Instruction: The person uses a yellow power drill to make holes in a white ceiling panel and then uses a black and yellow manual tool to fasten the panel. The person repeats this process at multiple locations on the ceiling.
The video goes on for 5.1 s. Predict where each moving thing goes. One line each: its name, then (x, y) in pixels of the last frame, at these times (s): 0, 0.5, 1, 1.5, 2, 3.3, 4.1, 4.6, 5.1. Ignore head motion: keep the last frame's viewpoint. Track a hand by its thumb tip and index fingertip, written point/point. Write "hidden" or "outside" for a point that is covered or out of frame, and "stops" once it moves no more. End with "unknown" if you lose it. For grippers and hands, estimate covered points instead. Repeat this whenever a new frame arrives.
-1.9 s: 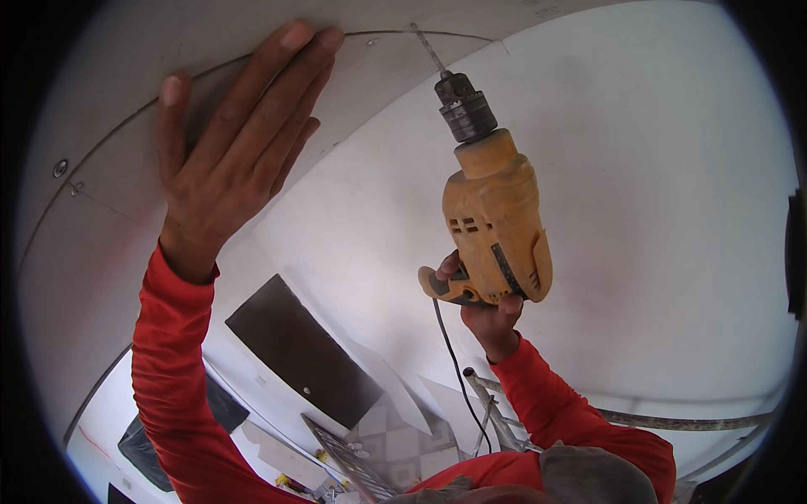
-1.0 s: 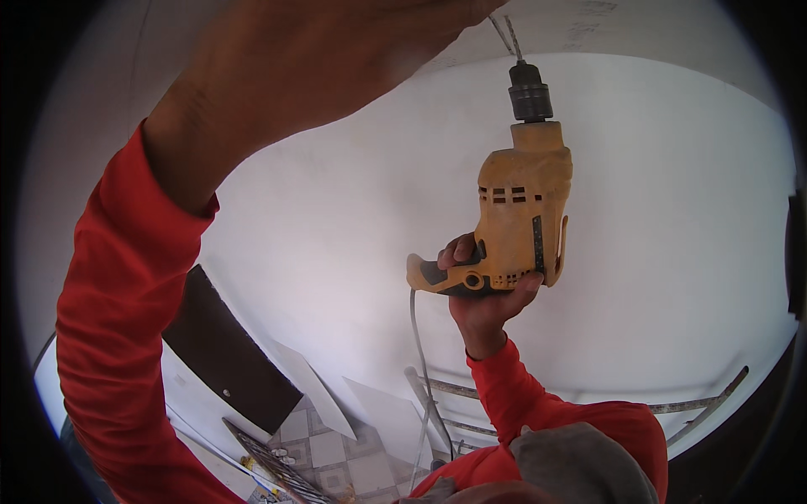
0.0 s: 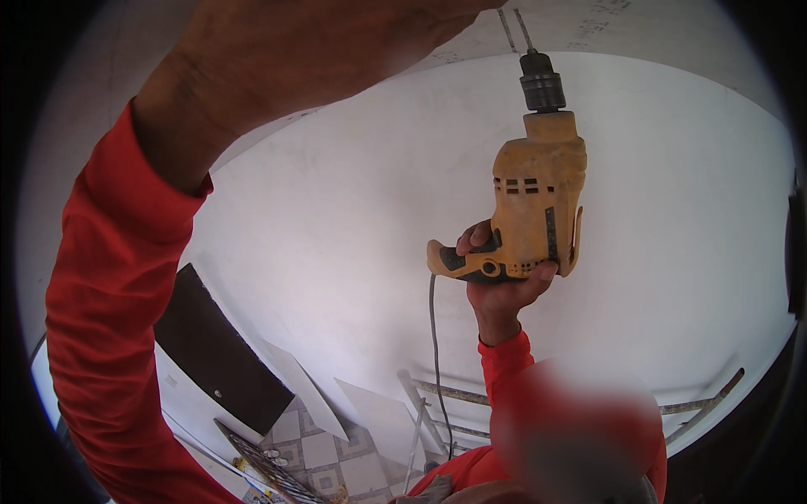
yellow power drill: (538, 199) (538, 209) (529, 216) (528, 216) (532, 214) (536, 227) (532, 231) (547, 181) (542, 183)
right hand: (558, 266)/(509, 207) (540, 280)/(506, 214) (526, 288)/(498, 222) (522, 292)/(492, 228) (536, 289)/(496, 224) (514, 313)/(500, 242) (504, 312)/(507, 236) (540, 259)/(520, 207) (516, 272)/(505, 216)

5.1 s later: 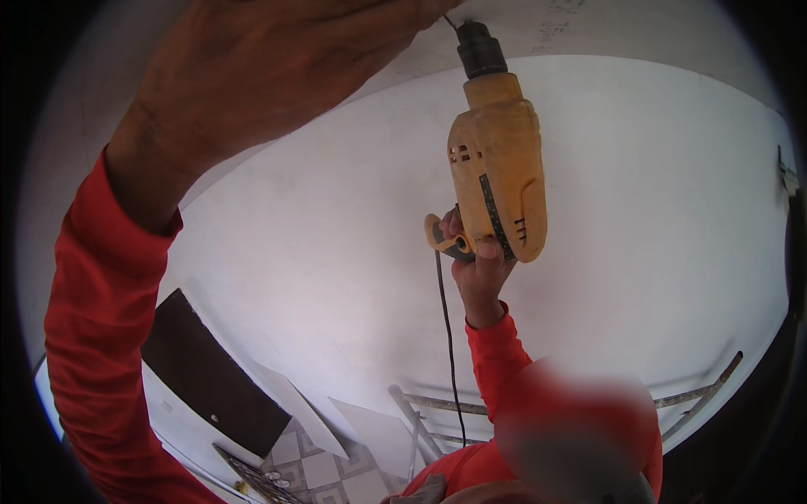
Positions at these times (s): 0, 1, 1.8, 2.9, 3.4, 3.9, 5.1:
yellow power drill: (497, 168) (492, 168) (511, 163) (523, 249) (627, 318) (606, 375) (592, 444)
left hand: (413, 18)/outside (435, 8)/outside (391, 12)/outside (391, 29)/outside (314, 330)/(334, 309) (391, 464)/(391, 450) (401, 502)/(405, 495)
right hand: (481, 238)/(471, 200) (449, 233)/(472, 207) (476, 234)/(495, 206) (516, 309)/(515, 260) (661, 352)/(612, 320) (633, 417)/(626, 402) (595, 500)/(600, 482)

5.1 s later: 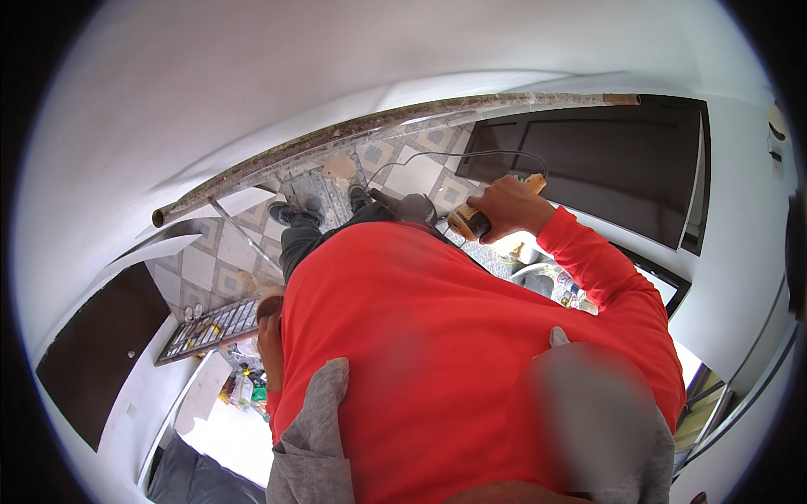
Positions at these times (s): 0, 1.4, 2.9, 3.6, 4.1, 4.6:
black and yellow hand riveter: (409, 208) (371, 210) (300, 163) (293, 178) (220, 106) hidden
small silver rivet: hidden hidden (206, 212) (212, 250) hidden hidden
left hand: (284, 325)/(279, 314) (290, 305)/(286, 295) (214, 183)/(204, 164) (218, 204)/(200, 168) (198, 239)/(154, 210) unknown
right hand: (485, 240)/(482, 212) (387, 226)/(369, 205) (319, 82)/(277, 154) (298, 108)/(275, 167) outside/(179, 22) unknown

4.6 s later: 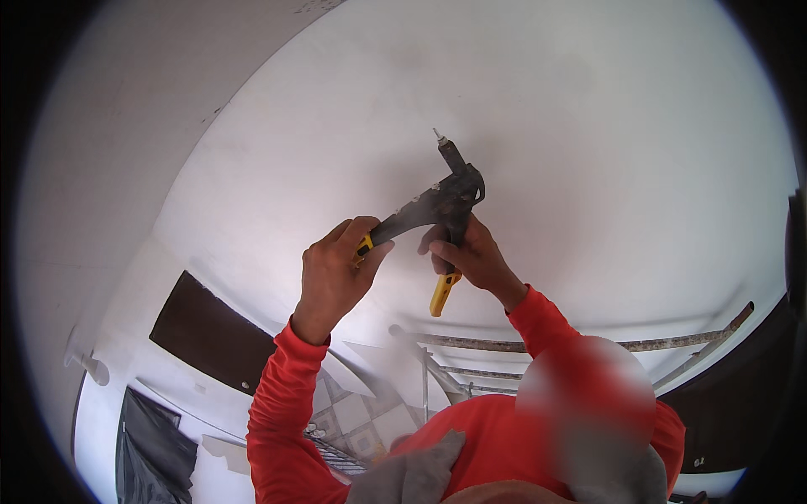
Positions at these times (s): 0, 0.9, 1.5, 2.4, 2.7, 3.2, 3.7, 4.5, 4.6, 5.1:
black and yellow hand riveter: (436, 208) (330, 59) (315, 41) (321, 43) (324, 48) (311, 54) (318, 48) (331, 46) (334, 47) (329, 39)
small silver rivet: (436, 132) outside outside outside stops
left hand: (382, 245)/(373, 228) (240, 142)/(228, 119) (268, 208)/(173, 132) (212, 164)/(193, 132) (219, 134)/(191, 145) (206, 126)/(178, 136) (251, 205)/(173, 130) (217, 131)/(196, 139) (217, 131)/(194, 141) (213, 124)/(190, 134)
right hand: (434, 242)/(426, 216) (338, 53)/(295, 39) (300, 34)/(278, 32) (215, 43)/(215, 54) (216, 109)/(234, 80) (247, 102)/(222, 78) (234, 87)/(210, 85) (225, 138)/(229, 118) (281, 201)/(269, 164) (253, 83)/(206, 74)

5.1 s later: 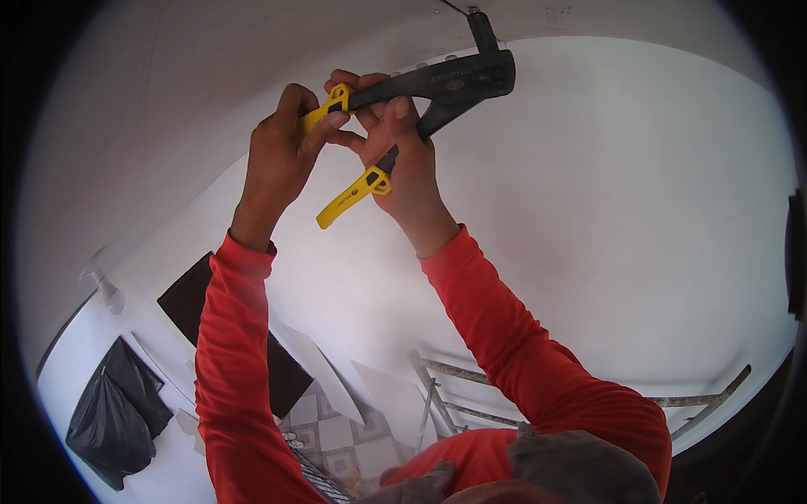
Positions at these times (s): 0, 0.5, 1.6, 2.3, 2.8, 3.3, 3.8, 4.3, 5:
black and yellow hand riveter: (453, 83) (448, 82) (452, 82) (448, 82) (445, 82) (441, 220) (456, 277) (560, 373) (528, 491)
left hand: (344, 113)/(314, 114) (338, 165)/(313, 105) (343, 112)/(307, 117) (348, 191)/(304, 107) (307, 126)/(297, 114) (372, 254)/(348, 258) (404, 314)/(391, 310) (512, 403)/(511, 393) (520, 404)/(540, 387)
right hand: (405, 95)/(360, 72) (399, 80)/(359, 66) (422, 209)/(411, 161) (390, 103)/(345, 78) (364, 68)/(331, 65) (378, 230)/(370, 210) (440, 316)/(434, 293) (535, 384)/(544, 367) (523, 477)/(522, 480)

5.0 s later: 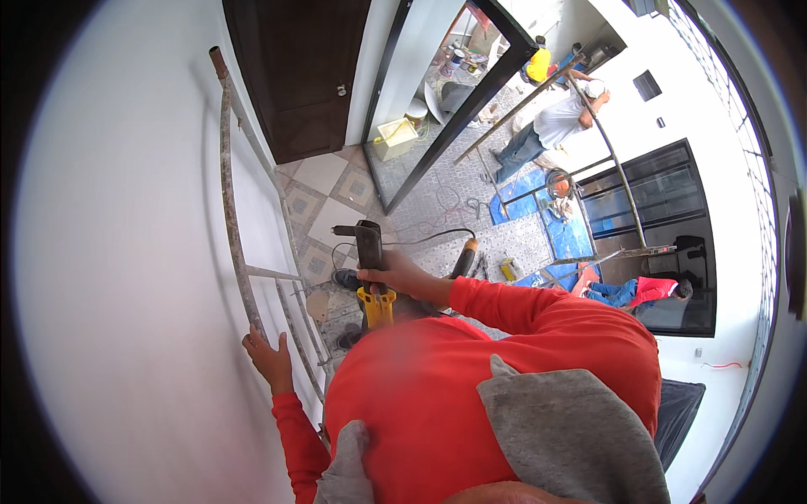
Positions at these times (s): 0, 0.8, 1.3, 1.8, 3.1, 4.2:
yellow power drill: (462, 265) (462, 265) (416, 253) (372, 243) (396, 227) (275, 82)
black and yellow hand riveter: (371, 258) (240, 401) outside (332, 499) (329, 469) (329, 478)
left hand: (280, 336)/(250, 325) (294, 380)/(279, 375) outside (326, 481)/(329, 487) (329, 457)/(327, 466) (385, 424)/(375, 425)
right hand: (361, 276)/(362, 273) (290, 400)/(256, 389) (328, 400)/(301, 415) (399, 237)/(361, 233) (422, 210)/(385, 218) (376, 92)/(248, 109)

